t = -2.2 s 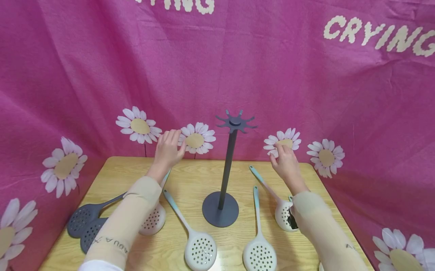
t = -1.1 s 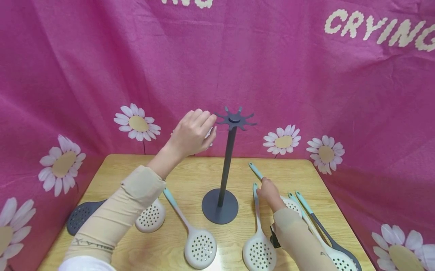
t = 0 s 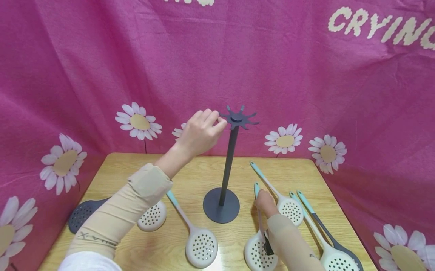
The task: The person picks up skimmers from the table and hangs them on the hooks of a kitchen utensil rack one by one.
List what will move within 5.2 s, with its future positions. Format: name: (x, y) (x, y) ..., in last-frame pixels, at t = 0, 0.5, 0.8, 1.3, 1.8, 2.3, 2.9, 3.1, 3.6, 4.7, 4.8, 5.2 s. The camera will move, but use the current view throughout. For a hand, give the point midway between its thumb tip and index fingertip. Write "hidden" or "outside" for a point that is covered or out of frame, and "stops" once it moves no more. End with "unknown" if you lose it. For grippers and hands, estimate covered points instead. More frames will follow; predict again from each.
beige skimmer with mint handle: (260, 230) (261, 230) (262, 224) (267, 204) (266, 172) (262, 158) (260, 155) (260, 155) (257, 156) (244, 156) stops
right hand: (260, 197) (260, 196) (259, 188) (264, 167) (268, 146) (265, 137) (262, 134) (261, 134) (257, 135) (249, 138) stops

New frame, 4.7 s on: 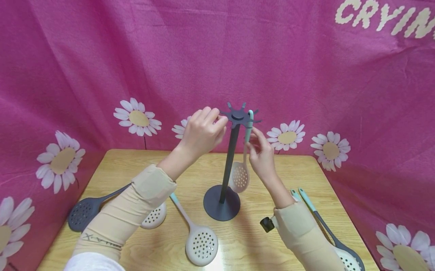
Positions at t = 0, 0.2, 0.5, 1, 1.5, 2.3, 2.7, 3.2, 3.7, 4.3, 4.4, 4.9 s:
beige skimmer with mint handle: (278, 195) (278, 195) (278, 195) (278, 195) (278, 195) (278, 195) (278, 195) (276, 187) (276, 187) (275, 187) (275, 188) (273, 181)
right hand: (250, 136) (249, 136) (248, 136) (248, 136) (253, 140) (270, 161) (269, 171) (269, 178) (271, 180) (271, 181) (271, 182) (269, 176)

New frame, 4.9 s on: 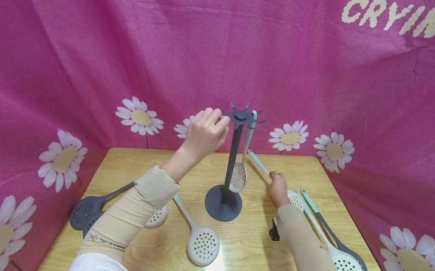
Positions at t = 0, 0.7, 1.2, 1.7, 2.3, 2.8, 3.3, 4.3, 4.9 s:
beige skimmer with mint handle: (278, 184) (276, 170) (278, 166) (275, 167) (274, 167) (271, 166) (265, 165) (256, 164) (251, 164)
right hand: (271, 177) (276, 164) (279, 162) (276, 164) (275, 164) (273, 164) (267, 163) (257, 164) (254, 165)

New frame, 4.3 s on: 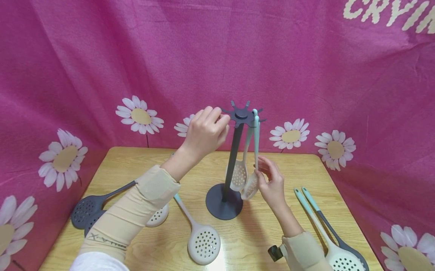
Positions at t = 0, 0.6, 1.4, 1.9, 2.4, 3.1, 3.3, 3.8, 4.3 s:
right hand: (258, 163) (254, 164) (253, 163) (269, 159) (288, 166) (302, 190) (303, 196) stops

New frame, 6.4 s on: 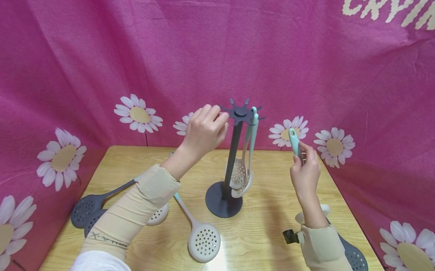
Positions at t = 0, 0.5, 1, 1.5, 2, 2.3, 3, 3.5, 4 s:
beige skimmer with mint handle: (306, 183) (294, 175) (278, 175) (265, 175) (257, 173) (252, 171) (245, 166) (243, 163) (243, 163)
right hand: (297, 149) (290, 143) (276, 145) (262, 145) (255, 144) (252, 143) stops

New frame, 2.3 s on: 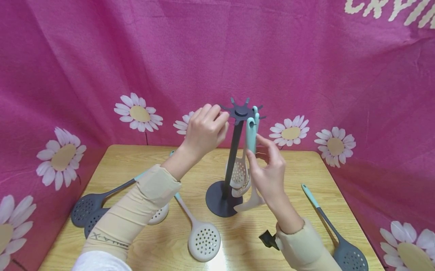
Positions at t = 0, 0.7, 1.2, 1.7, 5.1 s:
beige skimmer with mint handle: (253, 172) (247, 166) stops
left hand: (225, 119) (225, 119) (225, 119) (225, 119) (29, 198)
right hand: (253, 143) (249, 143) (249, 141) (252, 142) (237, 198)

